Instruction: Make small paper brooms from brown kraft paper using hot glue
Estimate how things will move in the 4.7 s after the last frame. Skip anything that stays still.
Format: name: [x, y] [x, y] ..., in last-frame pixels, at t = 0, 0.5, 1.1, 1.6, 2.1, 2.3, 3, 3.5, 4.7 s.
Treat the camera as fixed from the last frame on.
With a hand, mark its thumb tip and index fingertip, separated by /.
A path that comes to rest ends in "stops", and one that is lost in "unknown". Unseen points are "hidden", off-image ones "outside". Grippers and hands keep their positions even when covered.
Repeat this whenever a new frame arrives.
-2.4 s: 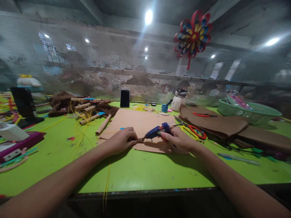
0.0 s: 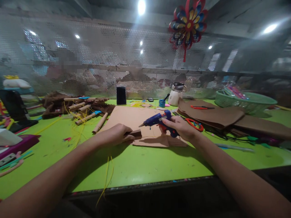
blue hot glue gun: [159, 119] [157, 123] [157, 123] [159, 123] [158, 119] [156, 118] [158, 116] [160, 115] [160, 132]
rolled kraft paper tube with yellow string: [134, 134] [134, 134] [135, 133] [136, 136] [136, 140] [135, 141] [138, 140] stops
left hand: [135, 137]/[131, 139] [134, 139]/[135, 131] [134, 136]/[133, 135] [137, 137]/[136, 136] [138, 141]/[139, 141] [137, 142]/[138, 141] [139, 140]/[139, 139] [138, 140]/[138, 143] [138, 141]/[140, 142]
right hand: [162, 121]/[163, 130] [159, 126]/[162, 134] [159, 125]/[162, 133] [163, 124]/[162, 131] [159, 120]/[158, 124] [157, 120]/[157, 124] [157, 117]/[158, 123] [161, 116]/[160, 122] [163, 135]/[169, 146]

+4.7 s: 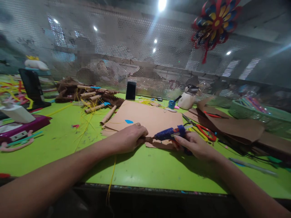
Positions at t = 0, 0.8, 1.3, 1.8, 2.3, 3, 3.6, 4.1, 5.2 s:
blue hot glue gun: [171, 133] [170, 132] [171, 133] [171, 132] [170, 133] [173, 132] [170, 135] [172, 138] [173, 142]
right hand: [175, 137]/[179, 151] [173, 137]/[178, 147] [174, 137]/[180, 150] [175, 137]/[182, 151] [174, 137]/[180, 150] [176, 136]/[179, 149] [174, 141]/[177, 150] [176, 145]/[175, 146] [177, 149]/[175, 149]

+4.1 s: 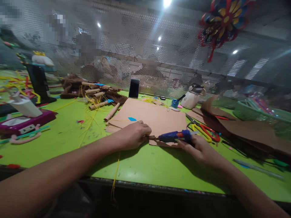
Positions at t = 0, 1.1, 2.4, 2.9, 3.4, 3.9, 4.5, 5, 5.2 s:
blue hot glue gun: [176, 136] [177, 140] [172, 127] [172, 126] [172, 126] [171, 127] [184, 124] [175, 104] [163, 106]
right hand: [180, 144]/[178, 145] [181, 147]/[178, 148] [175, 130]/[183, 139] [174, 129]/[181, 137] [175, 129]/[182, 138] [174, 129]/[178, 140] [188, 127]/[186, 134] [174, 111]/[175, 107] [166, 111]/[165, 107]

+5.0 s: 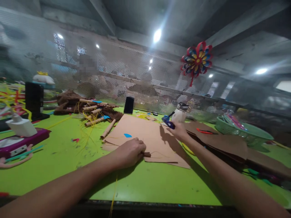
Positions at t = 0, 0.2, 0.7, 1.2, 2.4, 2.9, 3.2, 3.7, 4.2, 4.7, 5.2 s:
blue hot glue gun: [167, 121] [158, 123] [159, 128] stops
rolled kraft paper tube with yellow string: [145, 154] [144, 154] [146, 154] [147, 154] [149, 153] stops
left hand: [144, 153]/[142, 156] [144, 154]/[142, 156] [145, 154]/[144, 156] [147, 153]/[146, 155] [145, 153]/[146, 156] [144, 152]/[143, 156] [144, 152]/[145, 153] [147, 152]/[146, 157] [147, 153]/[146, 157] [147, 153]/[148, 157] [146, 152]/[148, 153]
right hand: [167, 128]/[168, 124] [160, 128]/[159, 123] [163, 134]/[161, 129] [159, 159]/[156, 155] [155, 153]/[157, 155] [154, 151]/[157, 154] [154, 152]/[158, 154] [155, 153]/[156, 155] [156, 152]/[158, 156] [158, 156]/[157, 157] [155, 154]/[157, 157]

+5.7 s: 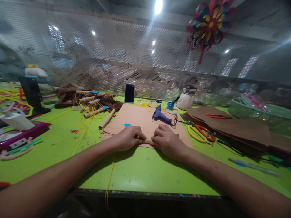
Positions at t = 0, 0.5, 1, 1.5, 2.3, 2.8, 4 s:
rolled kraft paper tube with yellow string: [147, 141] [146, 140] [147, 140] [148, 140] [154, 139] [157, 138] [151, 138]
right hand: [151, 144]/[155, 145] [151, 142]/[154, 145] [149, 143]/[153, 144] [150, 140]/[152, 139] [169, 134]/[170, 138] [182, 141]/[180, 140] [163, 138]/[158, 137]

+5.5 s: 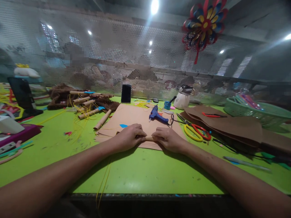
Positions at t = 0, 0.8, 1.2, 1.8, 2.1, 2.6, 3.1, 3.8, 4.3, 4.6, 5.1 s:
rolled kraft paper tube with yellow string: [147, 139] [147, 137] [148, 137] [149, 138] [149, 137] [148, 138] [149, 137] [151, 134] stops
right hand: [155, 138]/[155, 141] [157, 142]/[158, 142] [158, 139]/[160, 142] [158, 140]/[160, 143] [159, 140]/[162, 141] [160, 140]/[163, 141] [164, 137]/[163, 138] [165, 133]/[166, 135] [166, 138]/[168, 142] [166, 137]/[167, 140] [168, 135]/[169, 139]

